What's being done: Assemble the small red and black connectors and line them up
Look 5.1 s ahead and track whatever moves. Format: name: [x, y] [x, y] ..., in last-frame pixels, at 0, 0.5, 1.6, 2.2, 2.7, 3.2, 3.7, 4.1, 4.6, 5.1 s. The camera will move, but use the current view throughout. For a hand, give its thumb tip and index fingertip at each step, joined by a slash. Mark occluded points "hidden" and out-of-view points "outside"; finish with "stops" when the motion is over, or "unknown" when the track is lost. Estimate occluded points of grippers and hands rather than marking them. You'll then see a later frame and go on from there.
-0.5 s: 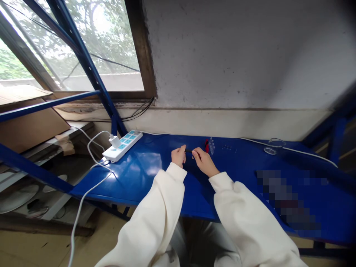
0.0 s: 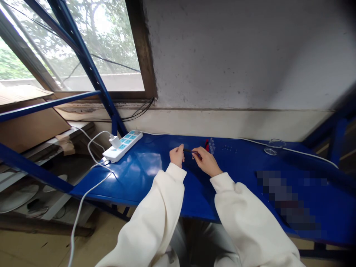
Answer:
small black connector: [187, 151] [187, 148] [205, 155] [202, 151] [199, 148] [189, 146] [192, 147] [194, 149] stops
left hand: [184, 144]/[182, 153] [192, 146]/[191, 146] [208, 156]/[207, 156] [208, 157]/[209, 151] [202, 149]/[201, 148] [189, 146]/[189, 145] [190, 146]/[189, 145] [194, 148]/[195, 142] [196, 150]/[198, 144] [196, 149]/[195, 147]
right hand: [195, 154]/[192, 153] [197, 153]/[195, 152] [213, 157]/[214, 158] [213, 158]/[215, 158] [212, 154]/[213, 155] [198, 150]/[200, 151] stops

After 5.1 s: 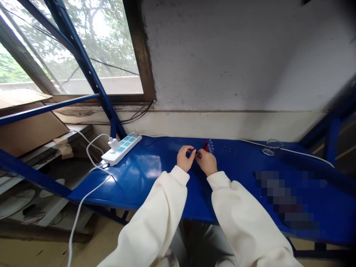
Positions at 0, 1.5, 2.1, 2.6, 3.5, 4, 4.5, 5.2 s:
small black connector: [195, 152] [169, 148] stops
left hand: [195, 151]/[194, 149] [171, 149]/[170, 149] [171, 152]/[169, 153] [191, 151]/[191, 145] [201, 154]/[201, 154] [199, 151]/[199, 151] [201, 152]/[201, 147] [203, 153]/[203, 152]
right hand: [196, 154]/[198, 155] [194, 155]/[193, 155] [210, 147]/[210, 147] [213, 158]/[217, 157] [211, 156]/[213, 156] [207, 156]/[207, 157] stops

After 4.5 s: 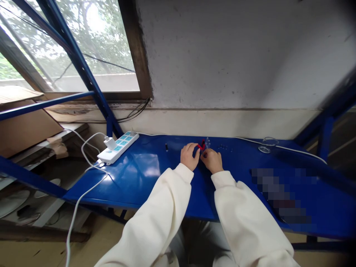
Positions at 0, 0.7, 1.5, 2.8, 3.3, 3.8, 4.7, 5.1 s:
small red connector: [201, 148] [201, 151] [183, 139] [170, 148] stops
left hand: [198, 150]/[199, 145] [200, 152]/[200, 151] [183, 137]/[183, 137] [169, 145]/[169, 144] [169, 145]/[169, 144] [169, 145]/[169, 144] [202, 153]/[206, 143] [201, 148]/[202, 150]
right hand: [203, 155]/[204, 156] [203, 153]/[203, 154] [198, 154]/[197, 155] [198, 155]/[197, 157] [198, 155]/[197, 157] [201, 154]/[200, 156] [210, 153]/[211, 151] [208, 151]/[210, 151]

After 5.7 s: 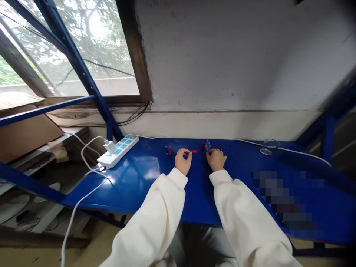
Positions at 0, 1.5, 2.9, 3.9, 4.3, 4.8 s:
small red connector: [194, 151] [193, 151] [197, 152] [196, 156] [194, 156] [178, 142]
left hand: [191, 153]/[189, 153] [190, 152]/[188, 151] [195, 158]/[196, 147] [195, 157]/[196, 155] [192, 155]/[193, 154] [175, 140]/[178, 140]
right hand: [208, 153]/[209, 153] [196, 157]/[196, 158] [199, 154]/[199, 155] [197, 157]/[197, 158] [194, 158]/[195, 159] [192, 157]/[192, 159]

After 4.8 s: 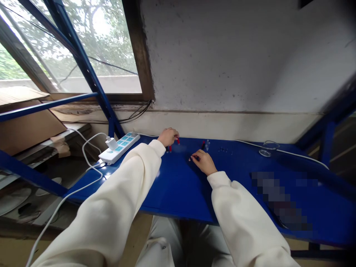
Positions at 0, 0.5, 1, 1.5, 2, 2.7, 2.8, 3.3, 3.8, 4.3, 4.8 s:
small red connector: [179, 141] [174, 148] stops
small black connector: hidden hidden hidden hidden hidden hidden hidden [198, 146] [191, 150] [193, 152] [188, 150]
left hand: [176, 139]/[178, 139] [172, 145]/[174, 145] [173, 145]/[175, 146] [173, 146]/[175, 146] [183, 143]/[186, 140] [200, 151]/[206, 142] [200, 150]/[205, 144] [199, 147]/[199, 146] [189, 150]/[187, 150] [191, 152]/[189, 152] [188, 150]/[186, 150]
right hand: [192, 156]/[192, 158] [193, 156]/[192, 159] [193, 156]/[192, 158] [194, 156]/[193, 158] [198, 155]/[197, 157] [207, 154]/[207, 153] [207, 154]/[207, 152] [205, 155]/[206, 151] [202, 154]/[205, 149] [202, 153]/[205, 148] [199, 154]/[200, 151]

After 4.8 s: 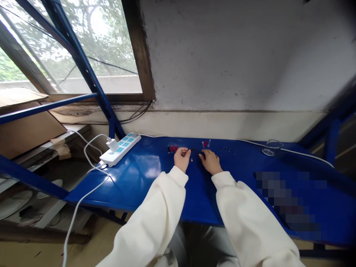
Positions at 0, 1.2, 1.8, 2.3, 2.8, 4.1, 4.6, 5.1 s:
small black connector: [191, 151] [187, 150] [193, 150] [196, 151] [197, 153] [180, 147] [180, 147] hidden
left hand: [190, 151]/[188, 151] [187, 150]/[185, 149] [191, 150]/[191, 149] [193, 151]/[192, 149] [195, 152]/[193, 151] [179, 145]/[180, 145] [179, 146]/[180, 145] [196, 143]/[200, 138]

